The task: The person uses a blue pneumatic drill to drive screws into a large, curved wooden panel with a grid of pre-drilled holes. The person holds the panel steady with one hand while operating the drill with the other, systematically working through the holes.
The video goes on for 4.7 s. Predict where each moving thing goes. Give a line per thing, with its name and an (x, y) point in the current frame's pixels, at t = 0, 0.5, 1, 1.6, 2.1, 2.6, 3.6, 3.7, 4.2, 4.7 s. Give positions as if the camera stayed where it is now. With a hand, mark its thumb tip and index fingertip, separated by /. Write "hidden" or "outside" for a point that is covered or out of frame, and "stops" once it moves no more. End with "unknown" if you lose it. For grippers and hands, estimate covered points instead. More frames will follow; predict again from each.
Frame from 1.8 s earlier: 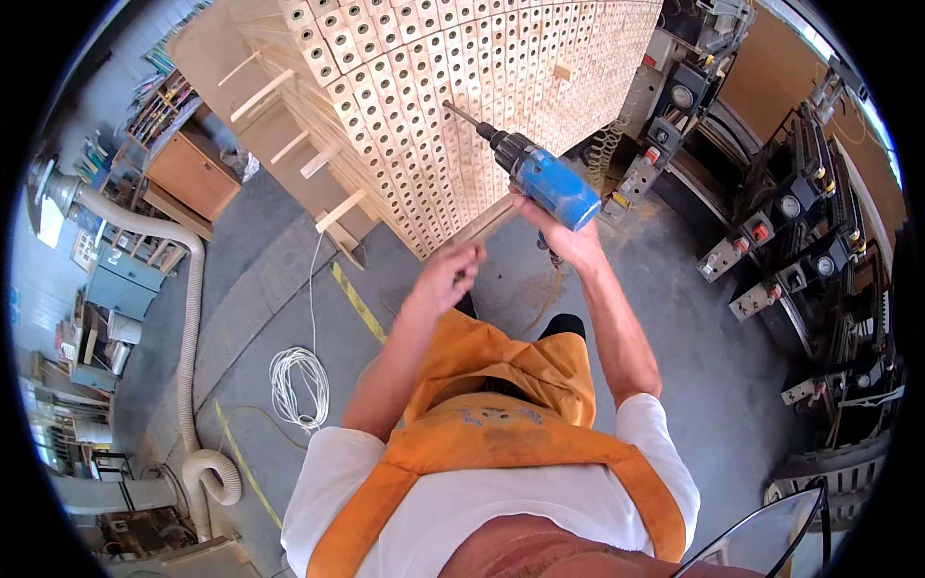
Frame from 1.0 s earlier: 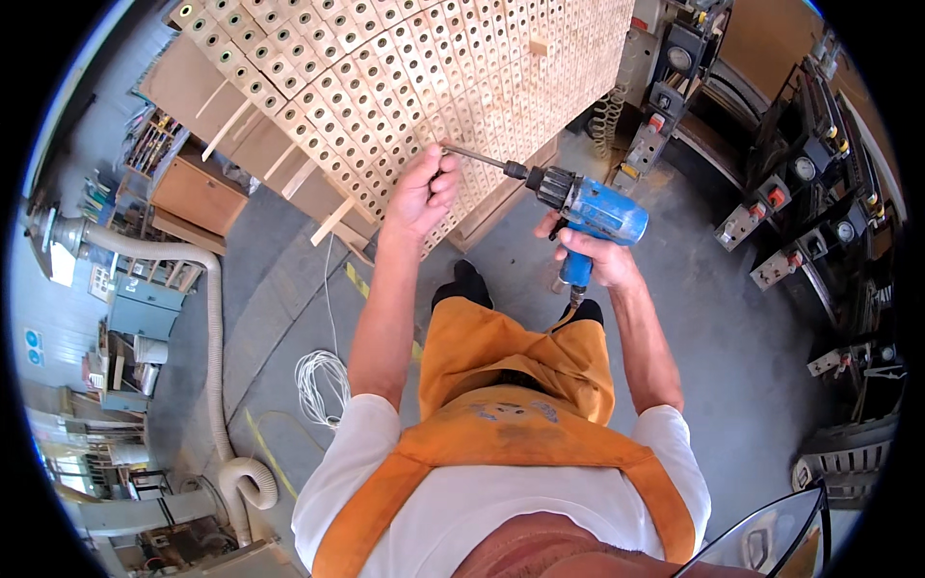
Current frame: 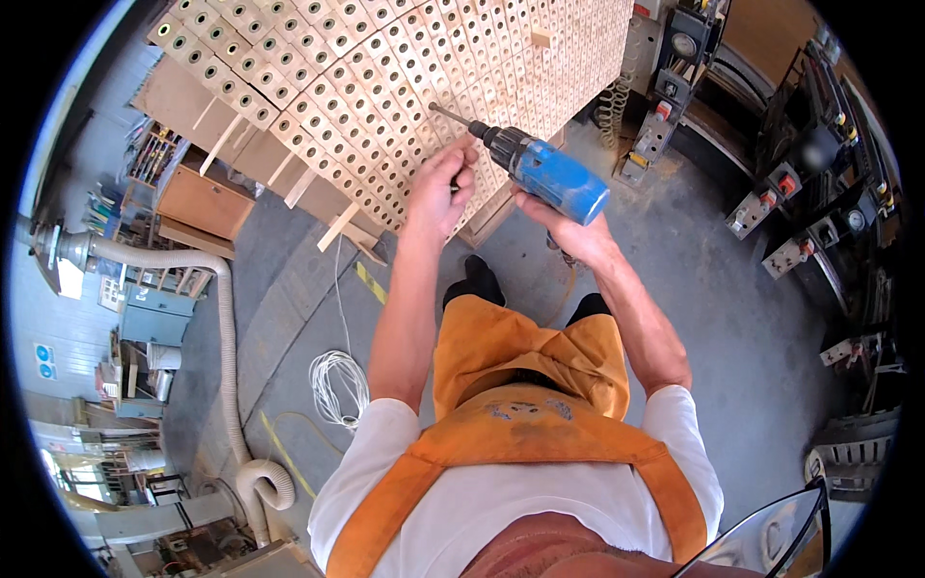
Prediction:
blue pneumatic drill: (552, 178) (552, 170) (599, 198) (575, 161) (555, 155) (554, 162) (580, 200) (573, 181) (562, 157) (593, 180)
handful of small metal screws: (455, 184) (449, 195) (445, 172) (447, 146) (476, 199) (475, 230) (461, 148) (456, 136) (491, 211) (444, 178)
left hand: (456, 146)/(470, 141) (449, 157)/(462, 153) (444, 136)/(462, 140) (432, 107)/(448, 98) (479, 171)/(489, 171) (481, 201)/(496, 203) (454, 110)/(474, 111) (445, 100)/(466, 95) (497, 185)/(511, 186) (445, 139)/(461, 135)
right hand: (522, 198)/(520, 180) (519, 194)/(516, 174) (566, 223)/(561, 201) (534, 181)/(531, 167) (523, 182)/(520, 163) (523, 188)/(522, 166) (549, 220)/(546, 206) (537, 196)/(534, 185) (533, 182)/(529, 170) (560, 205)/(555, 186)

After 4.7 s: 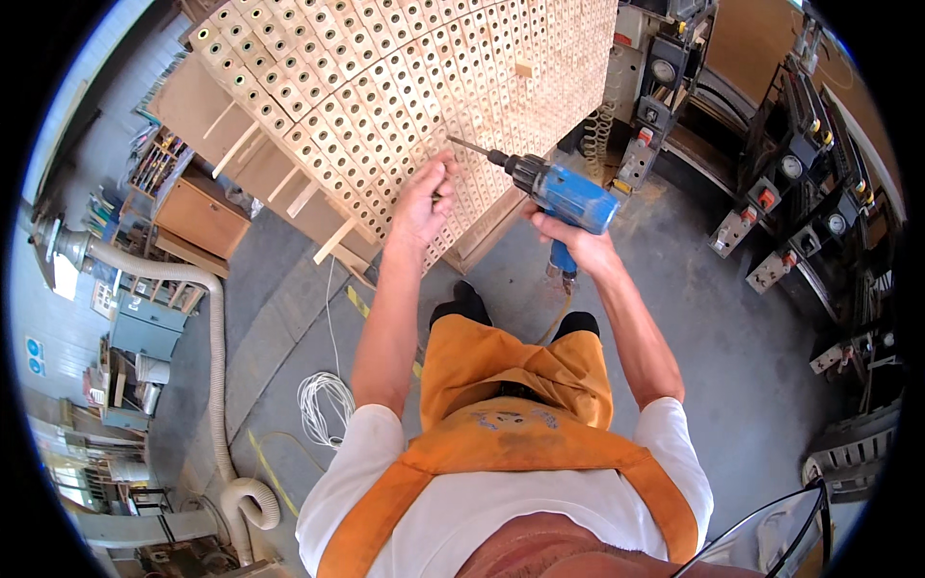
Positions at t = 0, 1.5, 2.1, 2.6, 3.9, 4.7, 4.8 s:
blue pneumatic drill: (568, 195) (543, 164) (587, 194) (590, 200) (554, 163) (584, 190) (582, 196)
handful of small metal screws: (435, 197) (466, 252) (451, 174) hidden (476, 213) (468, 145) (467, 148)
left hand: (436, 160)/(451, 158) (467, 221)/(479, 227) (444, 138)/(460, 141) (445, 145)/(465, 147) (484, 182)/(494, 180) (467, 109)/(481, 115) (468, 111)/(482, 118)
right hand: (538, 218)/(534, 202) (511, 184)/(511, 173) (556, 215)/(551, 200) (558, 224)/(552, 207) (526, 187)/(523, 170) (550, 203)/(547, 187) (548, 206)/(546, 191)

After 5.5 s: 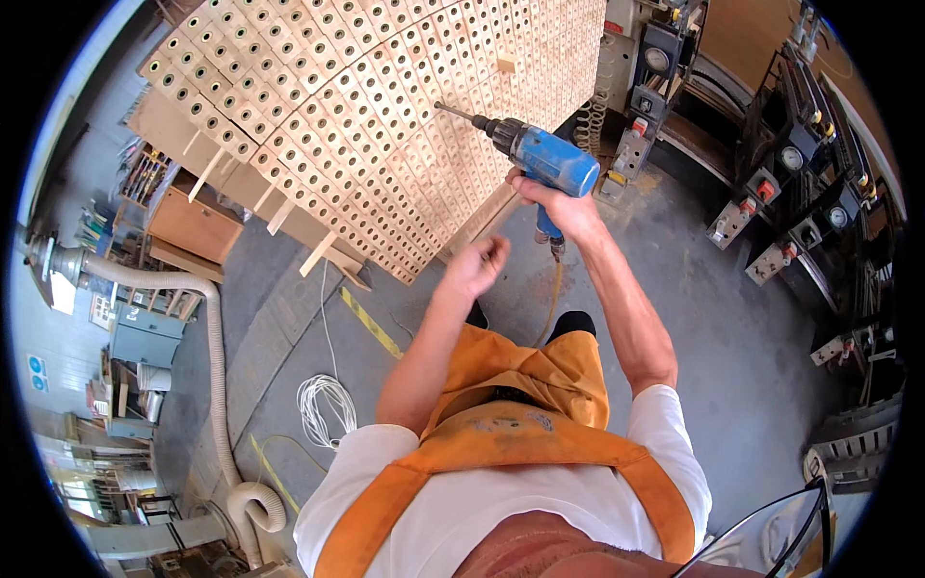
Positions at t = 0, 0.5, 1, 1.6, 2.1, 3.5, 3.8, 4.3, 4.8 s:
blue pneumatic drill: (549, 160) (541, 163) (588, 198) (564, 150) (571, 160) (568, 137) (565, 138) (607, 175) (583, 149)
handful of small metal screws: hidden hidden (459, 163) hidden hidden (489, 203) (475, 182) hidden hidden
left hand: (489, 237)/(496, 235) (454, 179)/(468, 179) (460, 135)/(473, 144) (486, 179)/(497, 186) (474, 180)/(488, 187) (490, 168)/(505, 180) (479, 149)/(492, 150) (475, 112)/(488, 121) (475, 84)/(491, 89)
right hand: (518, 181)/(516, 170) (513, 188)/(513, 167) (561, 219)/(556, 205) (532, 171)/(529, 160) (541, 181)/(540, 164) (538, 157)/(535, 145) (538, 159)/(535, 148) (580, 193)/(574, 179) (554, 165)/(552, 152)

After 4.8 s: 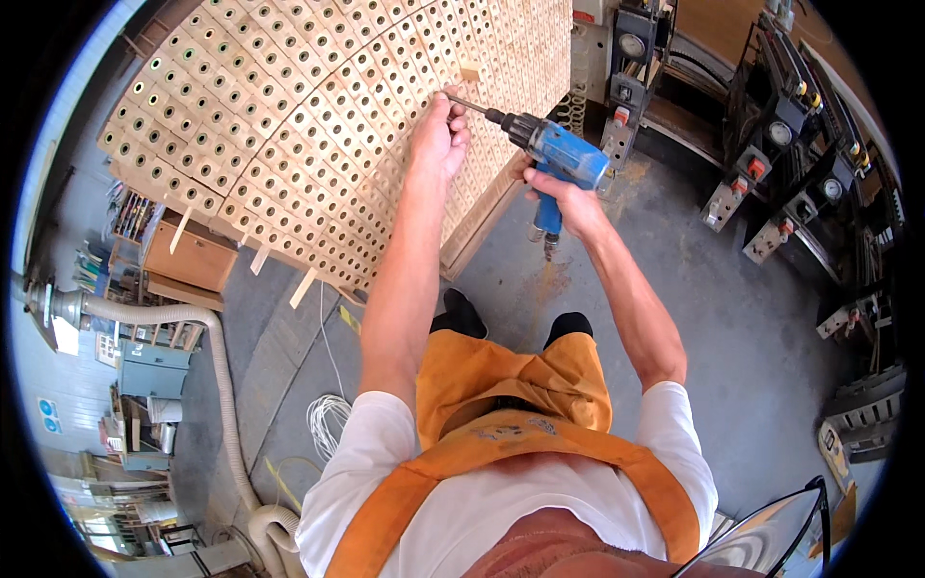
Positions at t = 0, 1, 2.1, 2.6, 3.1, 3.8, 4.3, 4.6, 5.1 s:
blue pneumatic drill: (561, 153) (584, 164) (585, 165) (576, 132) (564, 122) (607, 159) (607, 170) (578, 137) (577, 138)
left hand: (443, 96)/(460, 100) (446, 134)/(460, 129) (463, 93)/(477, 105) (456, 93)/(464, 86) (466, 139)/(484, 146) (457, 119)/(470, 124) (480, 115)/(491, 121) (470, 89)/(482, 90) (470, 92)/(478, 89)
right hand: (531, 174)/(529, 160) (552, 186)/(549, 170) (553, 182)/(551, 167) (543, 151)/(540, 138) (533, 144)/(530, 133) (578, 184)/(569, 167) (577, 189)/(571, 175) (548, 153)/(544, 142) (549, 153)/(543, 143)

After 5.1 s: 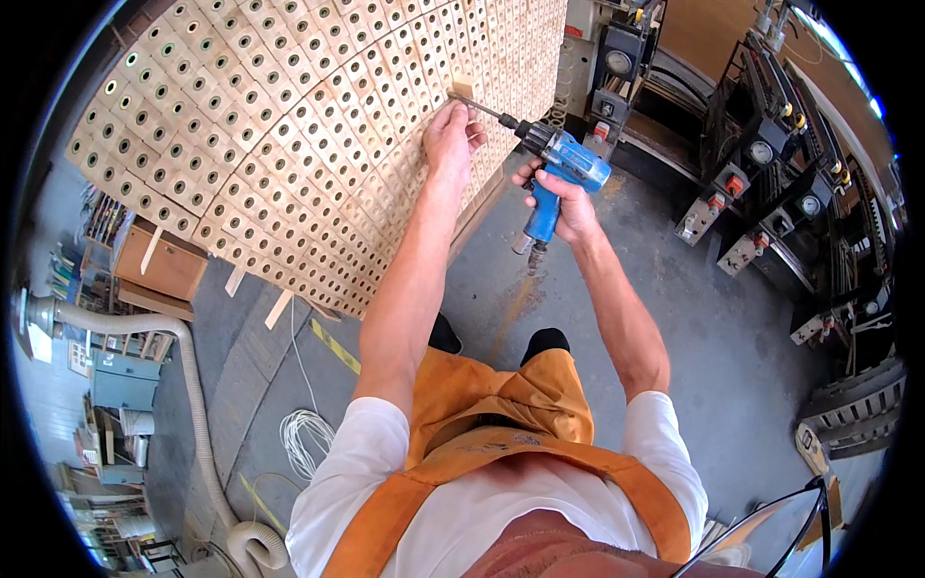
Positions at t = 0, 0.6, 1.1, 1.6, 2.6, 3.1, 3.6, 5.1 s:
blue pneumatic drill: (568, 160) (575, 130) (564, 130) (612, 239) (614, 369) (635, 351) (601, 311) (605, 301)
handful of small metal screws: hidden hidden hidden hidden (455, 436) (465, 431) (470, 352) (462, 264)
left hand: (459, 107)/(466, 104) (482, 170)/(491, 170) (490, 428)/(487, 426) (508, 417)/(506, 404) (462, 419)/(471, 432) (474, 411)/(488, 415) (476, 324)/(485, 331) (469, 236)/(476, 233)
right hand: (539, 174)/(532, 164) (545, 153)/(542, 144) (535, 152)/(532, 142) (579, 252)/(577, 237) (598, 366)/(598, 360) (614, 350)/(615, 342) (575, 322)/(574, 309) (576, 318)/(575, 300)

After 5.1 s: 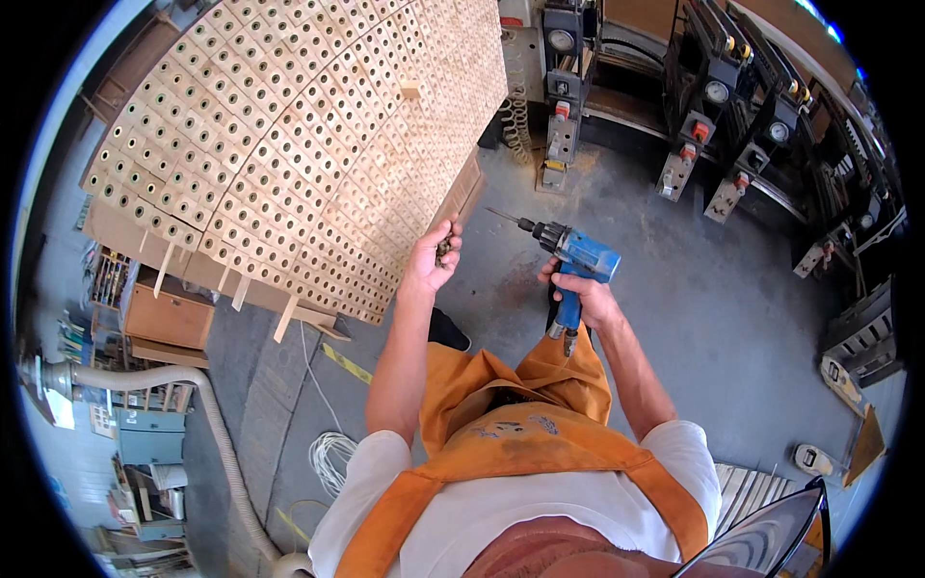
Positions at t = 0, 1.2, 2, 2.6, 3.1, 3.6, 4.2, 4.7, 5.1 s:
blue pneumatic drill: (582, 256) (537, 134) (536, 107) (537, 106) (555, 142) (536, 133) (514, 96) (513, 88) (510, 85)
handful of small metal screws: (444, 250) (430, 124) (448, 197) (425, 183) (415, 153) (416, 122) (448, 248) (457, 272) (447, 247)
left hand: (445, 223)/(452, 219) (426, 94)/(437, 91) (448, 172)/(458, 169) (424, 157)/(432, 150) (413, 120)/(424, 124) (413, 94)/(424, 97) (449, 221)/(460, 225) (458, 250)/(470, 249) (444, 219)/(457, 223)
right hand: (557, 276)/(554, 261) (508, 153)/(504, 143) (510, 132)/(507, 123) (511, 130)/(506, 119) (529, 168)/(520, 155) (506, 154)/(500, 142) (488, 120)/(486, 110) (487, 114)/(486, 107) (487, 111)/(486, 104)

